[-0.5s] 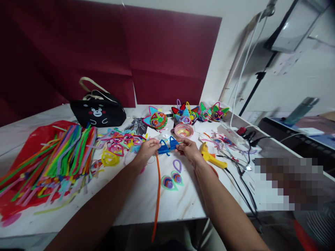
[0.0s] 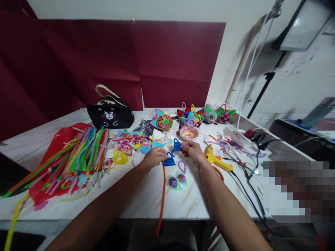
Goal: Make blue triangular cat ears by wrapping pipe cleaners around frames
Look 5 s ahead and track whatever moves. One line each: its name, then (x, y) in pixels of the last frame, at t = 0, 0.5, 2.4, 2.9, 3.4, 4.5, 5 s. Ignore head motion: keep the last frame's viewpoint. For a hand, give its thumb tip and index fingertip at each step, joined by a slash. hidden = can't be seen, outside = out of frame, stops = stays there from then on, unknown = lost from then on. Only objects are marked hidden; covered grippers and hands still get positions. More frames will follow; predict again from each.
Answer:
left hand: (168, 157)/(167, 154) (142, 144)/(144, 144) (117, 133)/(115, 130) (124, 141)/(123, 143) unknown

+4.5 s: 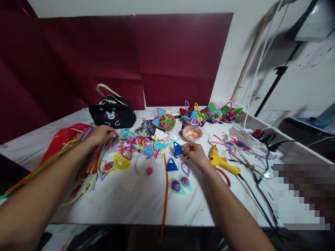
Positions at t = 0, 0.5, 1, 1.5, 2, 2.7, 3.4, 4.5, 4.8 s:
blue pipe-cleaner triangle ear: (178, 149) (178, 147) (177, 147) (171, 150) (171, 153) stops
short blue pipe cleaner: hidden (135, 121) (178, 139) (177, 144) (178, 146) (176, 145) (177, 148) stops
left hand: (116, 135)/(115, 134) (129, 127)/(128, 122) (171, 146)/(171, 145) (171, 149)/(170, 148) (170, 149)/(170, 150) (170, 149)/(167, 148) stops
right hand: (182, 150)/(183, 149) (183, 147)/(183, 146) (180, 147)/(183, 146) (175, 149)/(176, 145) (177, 147)/(178, 148) (179, 146)/(179, 145) (176, 149)/(175, 150) stops

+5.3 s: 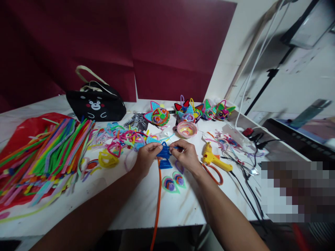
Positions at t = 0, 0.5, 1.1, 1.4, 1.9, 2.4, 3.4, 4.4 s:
short blue pipe cleaner: (173, 148) (172, 148) (167, 147) (167, 148) (165, 146) stops
left hand: (164, 147)/(162, 146) (165, 147)/(163, 147) (166, 148)/(165, 148) (167, 151)/(167, 152) (165, 148)/(164, 147) (164, 148)/(163, 146) (163, 148)/(163, 147) (163, 147)/(160, 147)

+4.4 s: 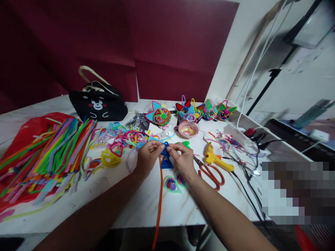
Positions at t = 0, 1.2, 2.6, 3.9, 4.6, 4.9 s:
left hand: (165, 146)/(162, 146) (167, 149)/(165, 147) (165, 147)/(164, 149) (169, 156)/(168, 157) (163, 151)/(164, 152) (162, 150)/(163, 152)
right hand: (169, 148)/(167, 147) (168, 148)/(168, 150) (167, 149)/(167, 151) (169, 152)/(166, 152) (170, 149)/(168, 150) (166, 152)/(168, 157)

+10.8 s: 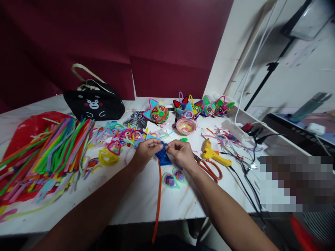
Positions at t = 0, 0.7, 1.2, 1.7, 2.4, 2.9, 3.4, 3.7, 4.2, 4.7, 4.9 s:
left hand: (164, 146)/(162, 144) (164, 147)/(162, 146) (163, 149)/(164, 148) (164, 146)/(163, 147) (164, 148)/(163, 149) (165, 148)/(163, 151) (166, 149)/(164, 152) (166, 148)/(164, 151) stops

